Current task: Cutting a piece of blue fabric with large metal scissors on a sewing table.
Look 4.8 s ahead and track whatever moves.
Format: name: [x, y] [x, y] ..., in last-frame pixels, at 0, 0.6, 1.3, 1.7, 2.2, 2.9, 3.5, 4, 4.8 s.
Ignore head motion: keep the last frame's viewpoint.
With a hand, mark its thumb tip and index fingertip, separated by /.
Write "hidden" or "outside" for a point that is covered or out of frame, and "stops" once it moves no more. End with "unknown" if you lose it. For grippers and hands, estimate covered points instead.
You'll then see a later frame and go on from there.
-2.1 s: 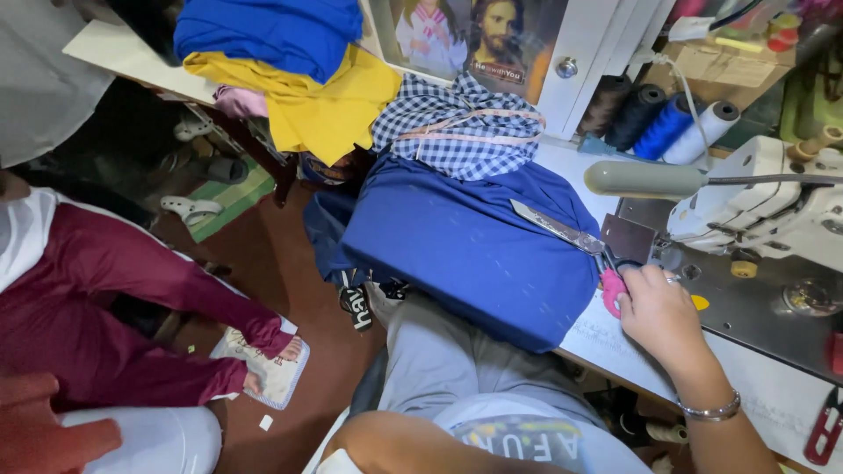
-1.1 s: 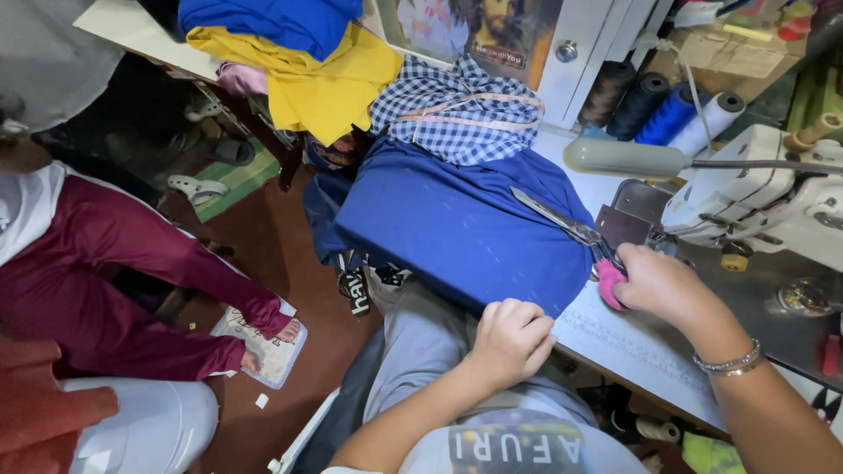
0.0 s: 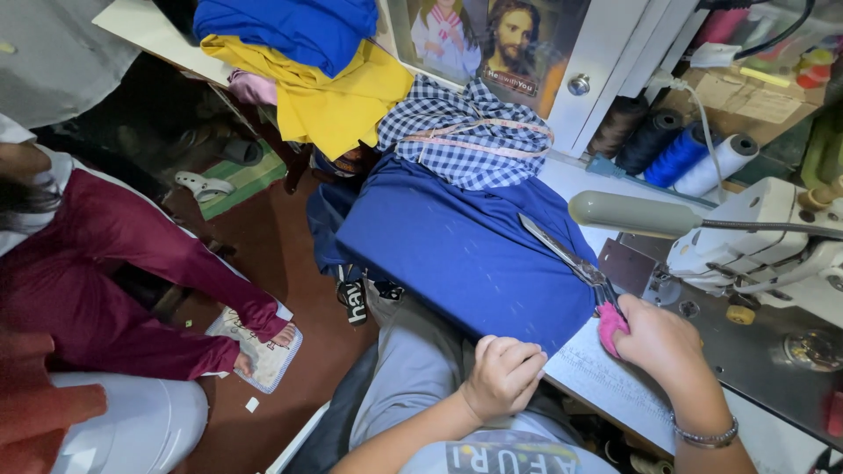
large metal scissors with pink handle: [589, 274] [587, 274] [587, 273] [587, 273] [587, 273] [587, 273] [587, 273] [587, 273] [613, 410]
right hand: [614, 322]/[631, 335] [616, 324]/[631, 334] [625, 328]/[634, 335] [623, 329]/[632, 333] [623, 329]/[633, 334] [621, 328]/[632, 334] [624, 330]/[633, 334] [622, 329]/[631, 334] [634, 467]/[635, 473]

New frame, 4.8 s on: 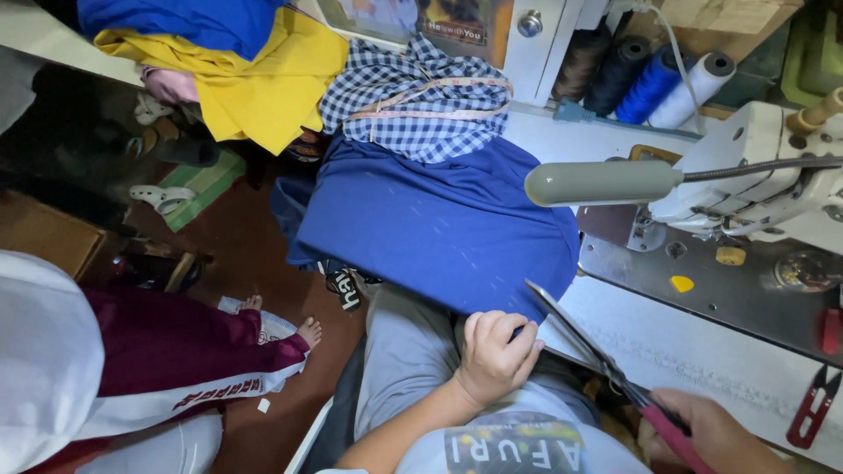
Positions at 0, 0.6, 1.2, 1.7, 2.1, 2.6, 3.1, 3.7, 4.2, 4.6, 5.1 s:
large metal scissors with pink handle: [610, 370] [628, 396] [611, 382] [605, 377] [605, 376] [605, 376] [605, 376] [584, 358] [584, 359] [583, 359] [565, 343]
left hand: [538, 337]/[531, 329] [521, 336]/[531, 336] [526, 341]/[535, 343] [525, 343]/[536, 345] [522, 344]/[536, 345] [523, 346]/[534, 347] [519, 348]/[532, 350] [526, 352]/[534, 355] stops
right hand: [636, 424]/[638, 430] outside/[656, 443] [636, 445]/[649, 448] [631, 445]/[638, 439] [631, 442]/[643, 443] [633, 441]/[636, 438] [631, 441]/[636, 439] [608, 418]/[628, 416] [604, 421]/[621, 421] [603, 420]/[614, 421] [585, 402]/[608, 395]

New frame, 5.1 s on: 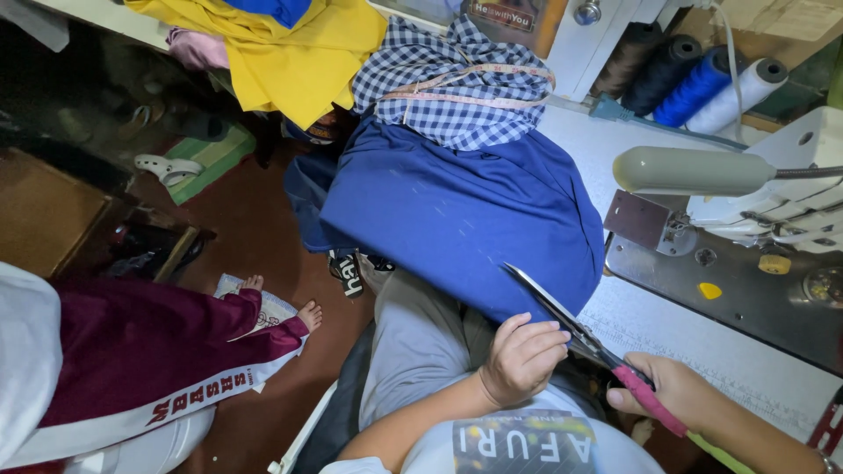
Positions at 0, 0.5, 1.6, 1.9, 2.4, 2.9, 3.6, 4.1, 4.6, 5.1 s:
large metal scissors with pink handle: [587, 338] [583, 335] [580, 332] [580, 333] [569, 312] [565, 307] [553, 294] [547, 286] [543, 277] [533, 269]
left hand: [557, 349]/[566, 350] [558, 348]/[564, 349] [560, 351]/[563, 352] [562, 351]/[563, 352] [566, 354]/[566, 354] [566, 353]/[567, 353] [565, 359]/[569, 361] [566, 360]/[568, 361] stops
right hand: [605, 398]/[628, 393] [601, 392]/[626, 392] [595, 385]/[622, 386] [594, 385]/[622, 387] [587, 361]/[610, 360] [582, 356]/[603, 355] [570, 339]/[598, 336] [566, 331]/[599, 327] [559, 322]/[595, 317] [548, 309]/[585, 303]

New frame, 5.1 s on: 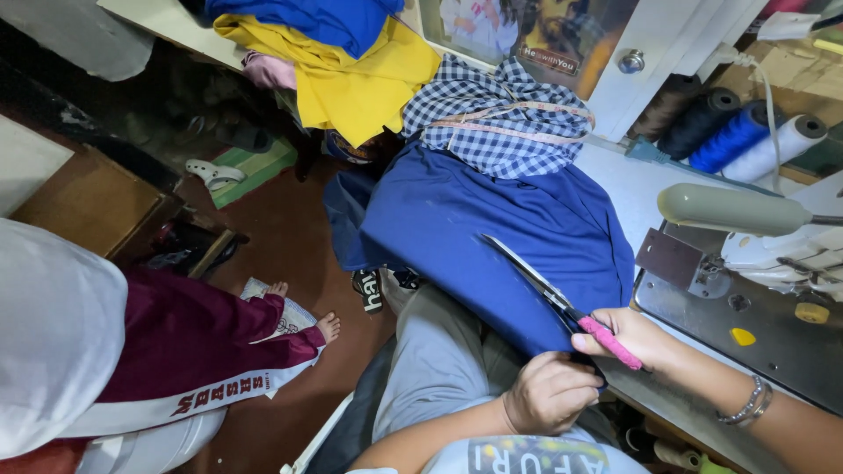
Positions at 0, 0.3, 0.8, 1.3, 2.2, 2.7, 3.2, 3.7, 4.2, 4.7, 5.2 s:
large metal scissors with pink handle: [557, 299] [557, 300] [543, 290] [538, 284] [563, 310] [535, 303] [528, 302] [530, 303] [526, 301] [527, 302] [512, 291]
navy blue fabric with chalk marks: [498, 245] [498, 247] [496, 245] [495, 247] [494, 252] [482, 253] [478, 248] stops
left hand: [590, 396]/[595, 395] [592, 398]/[596, 397] [593, 403]/[596, 401] [591, 407]/[596, 405] [525, 338]/[533, 336] [495, 295]/[456, 266] [492, 295]/[452, 261] [490, 295]/[454, 260] [487, 296]/[456, 260] stops
right hand: [570, 341]/[608, 338] [570, 344]/[611, 340] [556, 330]/[592, 326] [548, 323]/[587, 321] [583, 356]/[617, 349] [552, 347]/[581, 344] [540, 347]/[569, 345] [542, 349]/[575, 346] [537, 345]/[566, 343] [540, 347]/[578, 343] [525, 335]/[557, 333]

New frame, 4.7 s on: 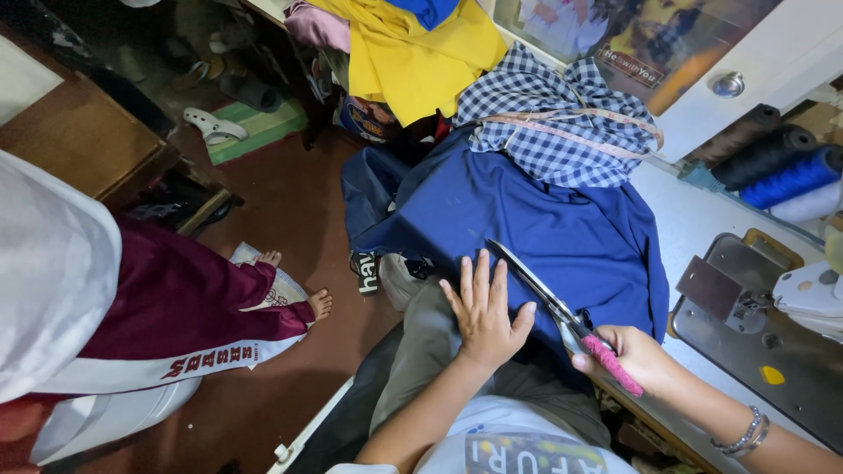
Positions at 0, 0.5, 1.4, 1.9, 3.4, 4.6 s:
large metal scissors with pink handle: [560, 312] [547, 299] [541, 299] [523, 280] [512, 267] [596, 303]
navy blue fabric with chalk marks: [523, 252] [520, 251] [514, 250] [514, 248] [506, 241] [511, 234]
left hand: [533, 304]/[502, 262] [533, 308]/[505, 265] [512, 293]/[485, 254] [505, 281]/[469, 241] [501, 284]/[475, 239] [491, 287]/[478, 245]
right hand: [570, 360]/[608, 361] [557, 346]/[588, 348] [546, 341]/[583, 343] [532, 321]/[561, 331] [516, 308]/[539, 319] [612, 362]/[648, 354]

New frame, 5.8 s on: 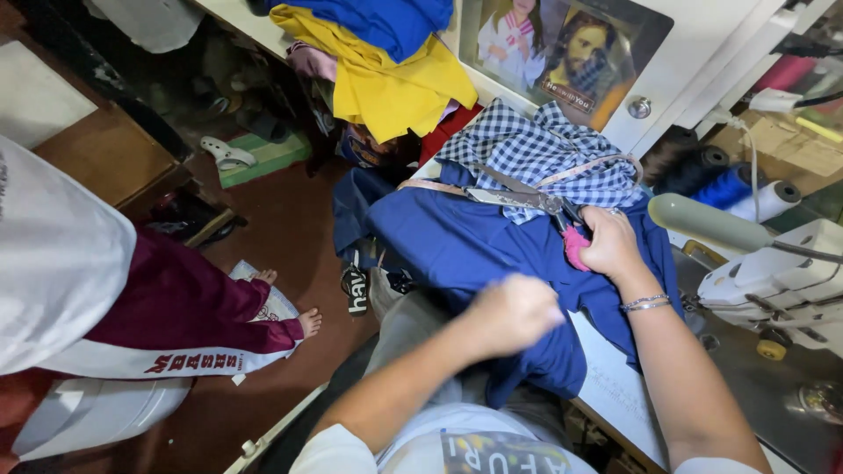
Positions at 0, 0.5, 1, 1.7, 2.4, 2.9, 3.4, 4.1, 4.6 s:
large metal scissors with pink handle: [547, 204] [546, 199] [547, 199] [572, 206] [616, 362] [586, 339] [574, 328] stops
navy blue fabric with chalk marks: [507, 263] [504, 255] [505, 251] [513, 260] [524, 259] stops
left hand: [556, 312]/[546, 305] [471, 213]/[469, 193] [517, 330]/[501, 311] [548, 327]/[554, 321] [542, 338]/[516, 296] [534, 343]/[514, 297] stops
right hand: [584, 246]/[584, 229] [569, 240]/[576, 220] [555, 239]/[583, 227] [568, 250]/[595, 240] [644, 411]/[672, 409] [604, 384]/[625, 380] [588, 371]/[612, 368] [585, 374]/[613, 372] [586, 377]/[617, 377]

